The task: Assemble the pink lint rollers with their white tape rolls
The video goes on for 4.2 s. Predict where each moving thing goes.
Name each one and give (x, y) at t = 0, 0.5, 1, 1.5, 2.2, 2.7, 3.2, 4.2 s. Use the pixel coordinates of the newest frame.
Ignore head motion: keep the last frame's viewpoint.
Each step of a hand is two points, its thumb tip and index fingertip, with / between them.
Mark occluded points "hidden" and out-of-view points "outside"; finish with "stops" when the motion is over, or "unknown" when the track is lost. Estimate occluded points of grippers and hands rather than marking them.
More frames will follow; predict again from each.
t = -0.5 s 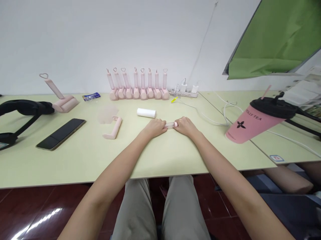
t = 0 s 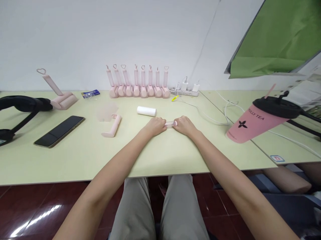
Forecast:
translucent pink roller handle: (170, 123) (173, 123) (171, 123) (177, 109) (199, 111) stops
white tape roll: (146, 111) (146, 111) (146, 111) (146, 111) (182, 108) (189, 106) (186, 110) (177, 115)
pink roller frame: (114, 127) (114, 127) (114, 127) (114, 127) (114, 127) (114, 127) (119, 122) (173, 124)
left hand: (166, 126)/(163, 125) (167, 125)/(166, 124) (165, 122)/(165, 122) (158, 107)/(149, 98) (172, 114)/(170, 104) (158, 109)/(155, 98) (122, 128)/(116, 130) (169, 125)/(167, 112)
right hand: (174, 124)/(176, 125) (178, 122)/(178, 123) (175, 122)/(174, 122) (181, 115)/(182, 113) (179, 109)/(183, 103) (188, 105)/(186, 104) (185, 106)/(179, 107) (176, 111)/(177, 114)

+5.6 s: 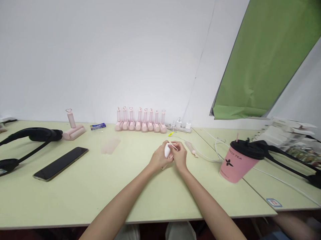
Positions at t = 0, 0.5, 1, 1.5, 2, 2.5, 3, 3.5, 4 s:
translucent pink roller handle: (191, 147) (191, 147) (191, 147) (191, 147) (191, 147) (189, 145) (165, 147) (164, 148) (164, 150)
white tape roll: (168, 151) (166, 152) (168, 153) (170, 152) (171, 154) (145, 145) (149, 146) (150, 147) (152, 147)
pink roller frame: (171, 155) (166, 168) (167, 167) (170, 167) (171, 170) (151, 146) (155, 147) (154, 149) (157, 149)
left hand: (172, 157)/(169, 142) (171, 161)/(167, 148) (173, 161)/(168, 150) (175, 161)/(169, 149) (177, 162)/(162, 145) (151, 140)/(149, 140) (153, 141)/(152, 142) (155, 142)/(153, 143) (157, 142)/(155, 141)
right hand: (170, 145)/(172, 145) (169, 146)/(169, 149) (170, 145)/(171, 149) (171, 146)/(172, 149) (176, 144)/(171, 148) (189, 150)/(191, 145) (172, 148)/(167, 147) (168, 152)/(165, 147) (166, 154)/(166, 151)

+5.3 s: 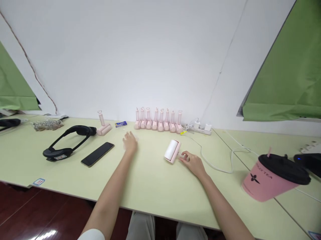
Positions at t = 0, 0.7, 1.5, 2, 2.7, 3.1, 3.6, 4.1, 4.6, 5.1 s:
translucent pink roller handle: (181, 157) (184, 158) (182, 162) (182, 158) (137, 122) (131, 114) (133, 115) stops
pink roller frame: (176, 153) (177, 156) (175, 159) (176, 155) (138, 135) (132, 123) stops
translucent pink roller cover: hidden (168, 151) (169, 154) (171, 152) (143, 134) hidden hidden hidden hidden hidden
translucent pink roller handle: (102, 119) (102, 119) (102, 119) (102, 119) (102, 119) (102, 119) (102, 119) (130, 134) (171, 156) (174, 159)
pink roller frame: (103, 129) (103, 129) (103, 129) (103, 129) (103, 129) (103, 129) (103, 129) (128, 136) (164, 147) (166, 154)
translucent pink roller cover: (107, 130) (107, 130) (107, 130) (107, 130) (107, 130) (107, 130) (120, 134) (136, 138) (158, 144) (162, 151)
pink heart handle cap: (100, 112) (100, 112) (100, 112) (100, 112) (100, 112) (100, 112) (100, 112) (131, 132) (179, 162) (184, 164)
left hand: (140, 140)/(133, 134) (169, 146)/(168, 144) (170, 150)/(168, 146) (174, 154)/(170, 143) (140, 135)/(139, 130) (132, 122)/(129, 120) (114, 123)/(108, 120) unknown
right hand: (181, 159)/(182, 157) (183, 162)/(181, 157) (180, 163)/(179, 158) (182, 160)/(181, 156) (173, 167)/(167, 167) (173, 164)/(167, 160) (172, 163)/(167, 159) (172, 161)/(168, 159) (175, 163)/(175, 153) (178, 163)/(177, 157)

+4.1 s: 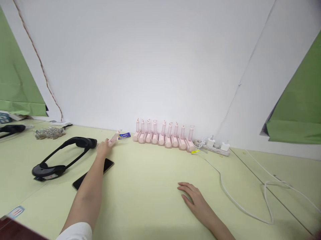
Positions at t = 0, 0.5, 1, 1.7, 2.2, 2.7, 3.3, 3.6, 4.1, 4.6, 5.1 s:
translucent pink roller handle: (131, 152) (183, 188) (189, 196) (194, 188) (196, 192) (196, 192) (199, 203) (202, 205) (184, 179) (192, 201) outside
pink roller frame: (132, 156) (173, 174) (176, 185) (179, 176) (178, 177) (175, 164) (157, 172) stops
translucent pink roller cover: (140, 157) (166, 168) (170, 177) (137, 143) (127, 160) stops
white tape roll: hidden hidden hidden (174, 171) (172, 172) (170, 165) (154, 168) stops
pink heart handle cap: (134, 150) (195, 200) (201, 202) (201, 190) (203, 193) (202, 194) (201, 196) (201, 197) (221, 192) (211, 191) (210, 195)
right hand: (184, 195)/(178, 190) (188, 198)/(187, 183) (193, 199)/(189, 188) (198, 188)/(192, 180) (197, 190)/(192, 181) (194, 193)/(198, 192) (201, 195)/(193, 190) (199, 193)/(197, 192) (210, 182)/(213, 192) (209, 185)/(204, 182) (205, 196)/(203, 187)

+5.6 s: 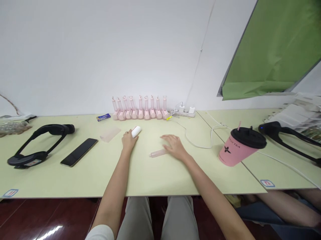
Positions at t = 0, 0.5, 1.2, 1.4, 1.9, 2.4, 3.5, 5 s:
pink roller frame: (138, 133) (160, 132) (167, 140) (165, 139) (153, 141) (130, 133) (152, 135) (145, 141)
white tape roll: (135, 131) (156, 130) (163, 139) (162, 141) (150, 142) (126, 139) (149, 134) (149, 138)
left hand: (137, 135)/(132, 129) (157, 136)/(155, 132) (165, 143)/(164, 135) (163, 144)/(163, 135) (155, 145)/(153, 136) (133, 136)/(129, 129) (149, 135)/(152, 128) (145, 131)/(144, 136)
right hand: (166, 144)/(162, 139) (172, 135)/(170, 128) (168, 136)/(164, 133) (167, 137)/(163, 135) (156, 138)/(154, 135) (135, 128)/(132, 127) (158, 129)/(150, 130) (146, 142)/(149, 135)

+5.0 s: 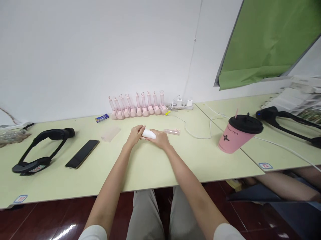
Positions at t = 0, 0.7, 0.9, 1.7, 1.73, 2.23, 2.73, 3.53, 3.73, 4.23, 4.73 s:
pink roller frame: (145, 137) (152, 140) (149, 139) (154, 142) (154, 142) (153, 140) (148, 139) (111, 137) (114, 134) (120, 132) (120, 132)
white tape roll: (149, 134) (152, 135) (151, 135) (154, 137) (154, 137) (154, 136) (150, 134) (147, 107) (152, 133) stops
left hand: (144, 127)/(144, 133) (150, 139)/(146, 134) (153, 140)/(149, 135) (152, 135)/(152, 139) (152, 135)/(152, 139) (155, 139)/(149, 140) (150, 136)/(144, 139) (132, 134)/(128, 138) (130, 129)/(127, 128) (149, 134)/(148, 129) (147, 135)/(142, 125)
right hand: (146, 138)/(148, 131) (154, 128)/(152, 133) (153, 127)/(153, 134) (159, 130)/(160, 134) (159, 130)/(159, 134) (160, 130)/(158, 134) (154, 127)/(150, 132) (150, 101)/(147, 108) (154, 123)/(154, 129) (159, 133)/(157, 125) (161, 136)/(156, 127)

